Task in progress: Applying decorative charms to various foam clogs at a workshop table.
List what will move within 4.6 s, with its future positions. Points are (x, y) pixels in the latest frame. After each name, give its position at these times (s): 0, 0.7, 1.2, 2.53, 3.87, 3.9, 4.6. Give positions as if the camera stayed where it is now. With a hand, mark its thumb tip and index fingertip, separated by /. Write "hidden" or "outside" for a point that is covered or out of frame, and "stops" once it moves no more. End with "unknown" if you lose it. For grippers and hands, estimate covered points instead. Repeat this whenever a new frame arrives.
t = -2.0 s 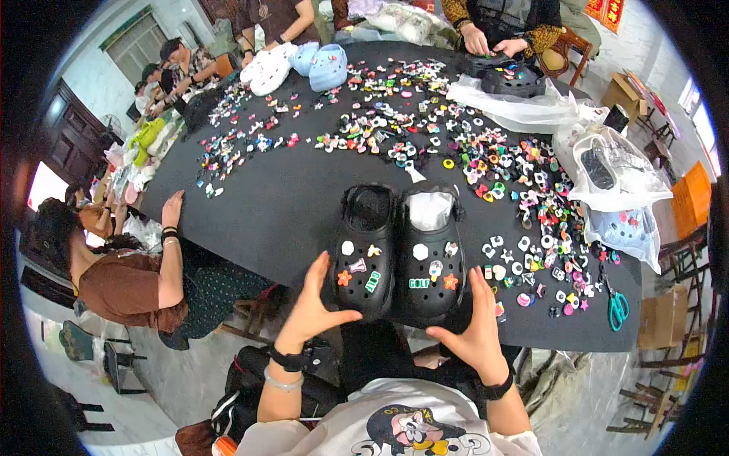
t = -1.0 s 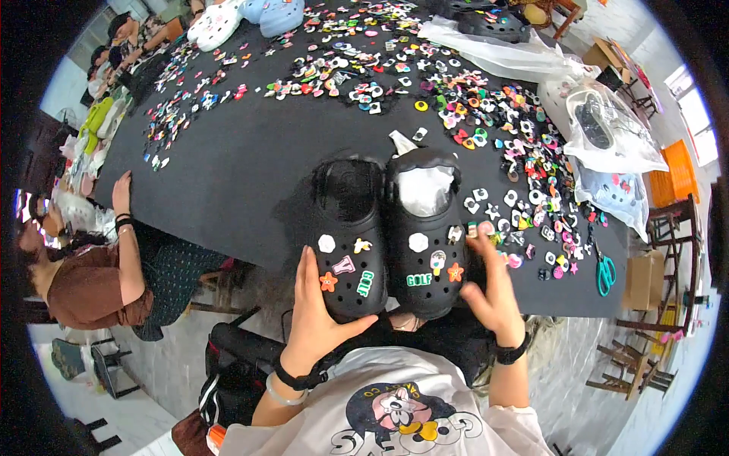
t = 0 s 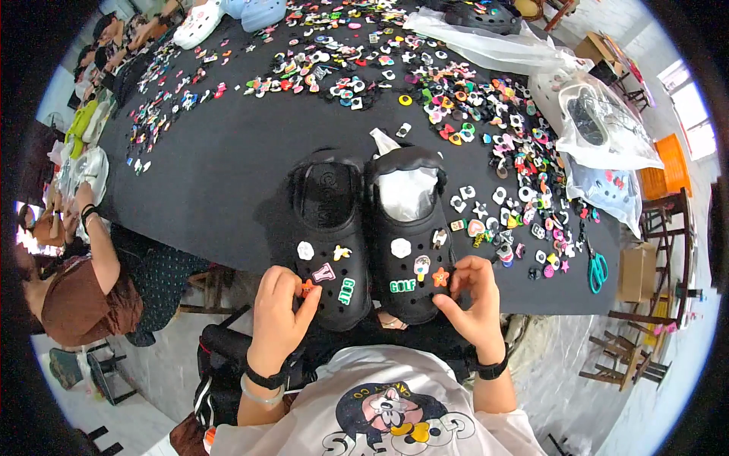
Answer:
black clog with banana charm: (330, 239) (330, 239) (330, 239) (329, 242) (303, 246) (303, 246) (297, 247)
black clog with paper stuffing: (408, 235) (408, 235) (408, 235) (406, 235) (375, 242) (375, 242) (365, 242)
left hand: (317, 292)/(298, 293) (312, 283)/(304, 283) (315, 283)/(304, 287) (310, 247)/(296, 238) (295, 275)/(262, 233) (294, 275)/(262, 233) (286, 275)/(254, 235)
right hand: (436, 293)/(460, 266) (436, 273)/(447, 274) (434, 273)/(450, 271) (431, 287)/(440, 269) (405, 323)/(431, 262) (410, 323)/(431, 263) (495, 261)/(505, 248)

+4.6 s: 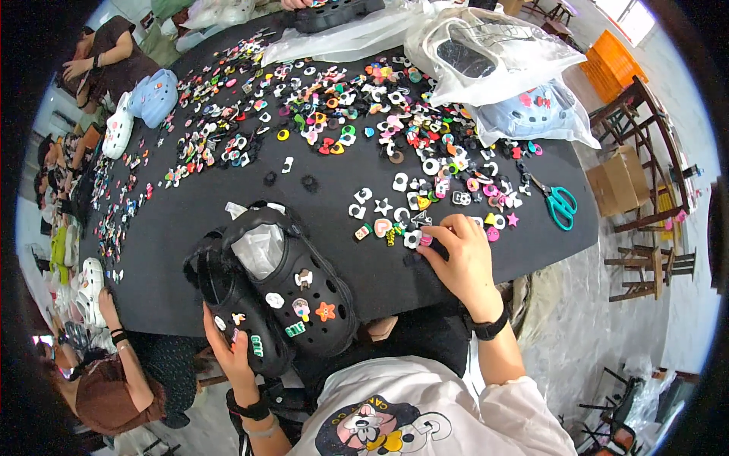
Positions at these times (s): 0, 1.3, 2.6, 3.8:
pink and white oval charm: (426, 239) (431, 266) stops
right hand: (426, 249)/(429, 233) (439, 263)/(438, 250) (476, 232)/(480, 218) (498, 239)/(501, 226)

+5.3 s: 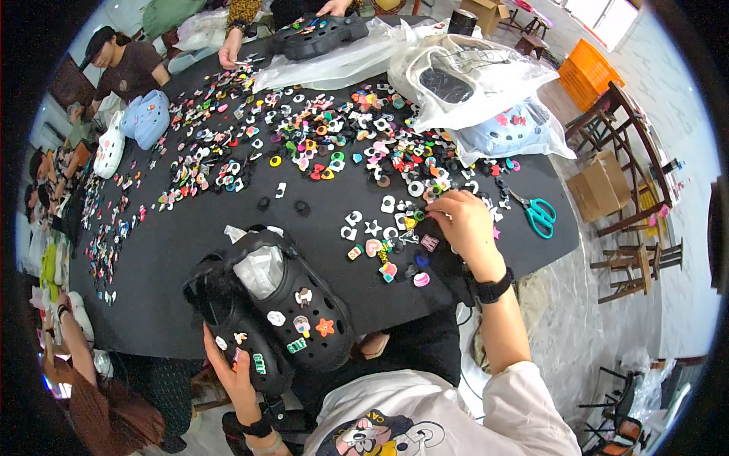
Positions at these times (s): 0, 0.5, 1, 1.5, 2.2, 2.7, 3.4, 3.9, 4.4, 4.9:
white and pink bottle charm: hidden (435, 204) (459, 226) (359, 306) (338, 339) (328, 349) (320, 347) (308, 346) (320, 351) (313, 353)
left hand: (240, 350)/(206, 325) (240, 349)/(206, 325) (244, 351)/(207, 325) (253, 346)/(211, 322) (254, 346)/(213, 321) (256, 363)/(202, 347) (334, 363)/(332, 352) (324, 368)/(313, 351) (332, 367)/(320, 348) (309, 355)/(285, 328)
right hand: (438, 214)/(434, 209) (437, 219)/(434, 206) (469, 229)/(472, 217) (379, 308)/(388, 295) (362, 338)/(366, 321) (350, 348)/(349, 342) (344, 347)/(337, 337) (340, 346)/(332, 335) (346, 342)/(343, 334) (344, 346)/(340, 332)

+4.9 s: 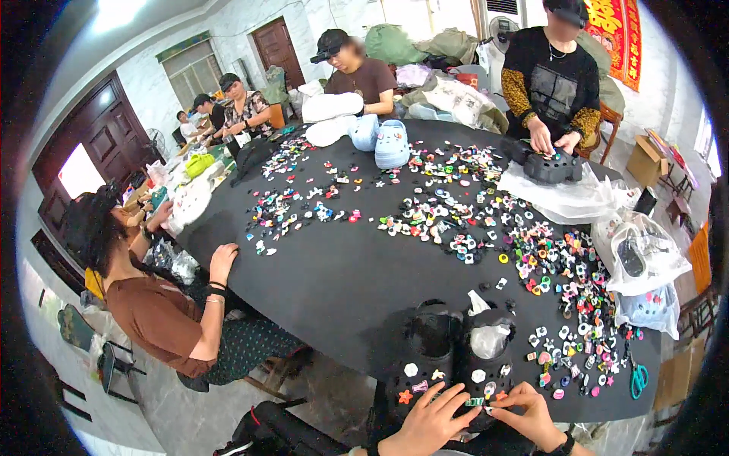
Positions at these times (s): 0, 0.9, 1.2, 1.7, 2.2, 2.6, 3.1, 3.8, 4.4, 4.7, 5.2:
black clog with banana charm: (428, 360) (424, 357) (423, 358) (422, 355) (418, 355) (416, 356) (420, 350) (405, 358) stops
left hand: (461, 412)/(461, 384) (461, 426)/(460, 399) (462, 429)/(458, 403) (460, 427)/(457, 396) (457, 428)/(453, 396) (460, 426)/(452, 399) (448, 422)/(451, 386) (380, 398)/(378, 363) (400, 397)/(385, 363) (399, 399)/(386, 363) (404, 405)/(385, 366)
right hand: (490, 416)/(494, 406) (482, 420)/(513, 370) (479, 418)/(513, 368) (486, 417)/(507, 367) (481, 419)/(508, 383) (474, 415)/(509, 381) (501, 434)/(516, 399) (581, 397)/(588, 387) (577, 403)/(582, 397) (579, 404)/(583, 401) (572, 401)/(580, 391)

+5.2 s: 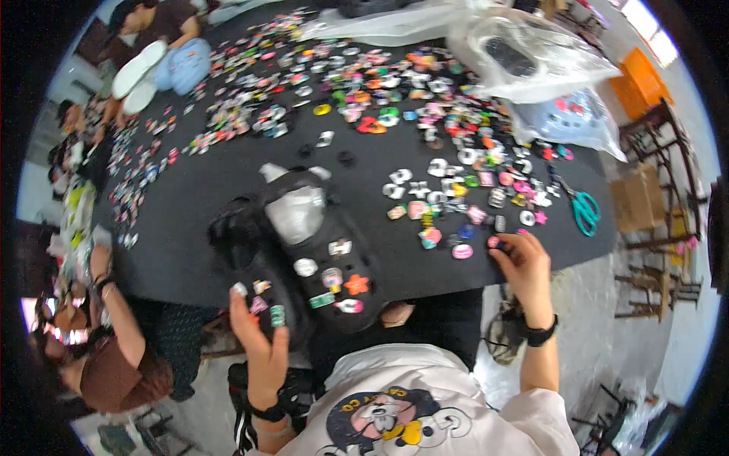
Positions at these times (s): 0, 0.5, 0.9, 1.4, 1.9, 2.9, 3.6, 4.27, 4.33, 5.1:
black clog with banana charm: (255, 274) (262, 271) (259, 273) (259, 273) (259, 273) (259, 273) (274, 267) (274, 267) (273, 268) (280, 263)
pink and blue figure charm: (494, 244) (498, 246) (499, 245) (501, 245) (501, 245) (497, 247) (484, 262) (327, 335) (318, 334) (308, 327)
left hand: (278, 326)/(236, 294) (314, 340)/(238, 292) (316, 338)/(236, 294) (304, 342)/(233, 297) (295, 343)/(237, 298) (291, 341)/(236, 297) (322, 329)/(255, 292) (315, 333)/(259, 292) (315, 334)/(260, 292) (301, 314)/(259, 287)
right hand: (495, 253)/(502, 239) (503, 252)/(509, 243) (506, 251)/(511, 242) (516, 253)/(519, 246) (517, 261)/(518, 257) (499, 257)/(505, 242) (484, 270)/(490, 260) (337, 338)/(337, 320) (324, 336)/(328, 319) (314, 328)/(316, 309)

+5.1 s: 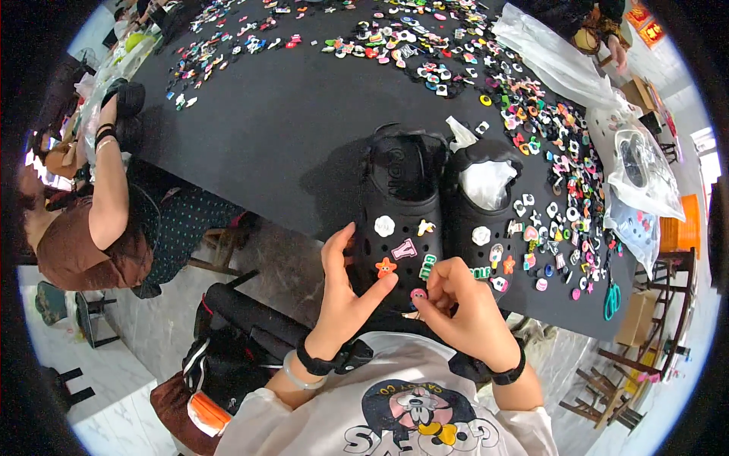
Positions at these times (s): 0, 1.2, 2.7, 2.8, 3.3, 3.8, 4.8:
black clog with banana charm: (402, 217) (399, 217) (392, 212) (396, 211) (391, 212) (386, 211) (394, 210)
pink and blue figure charm: (418, 298) (397, 288) (383, 284) (382, 278) (373, 276) (373, 277) (387, 272)
left hand: (389, 277)/(352, 228) (388, 284)/(357, 229) (383, 277)/(348, 223) (376, 276)/(347, 220) (382, 268)/(354, 211) (382, 271)/(343, 206) (395, 265)/(353, 210)
right hand: (417, 300)/(434, 282) (398, 301)/(411, 278) (420, 310)/(426, 264) (421, 310)/(429, 262) (412, 314)/(425, 266) (409, 315)/(423, 267) (422, 311)/(407, 286)

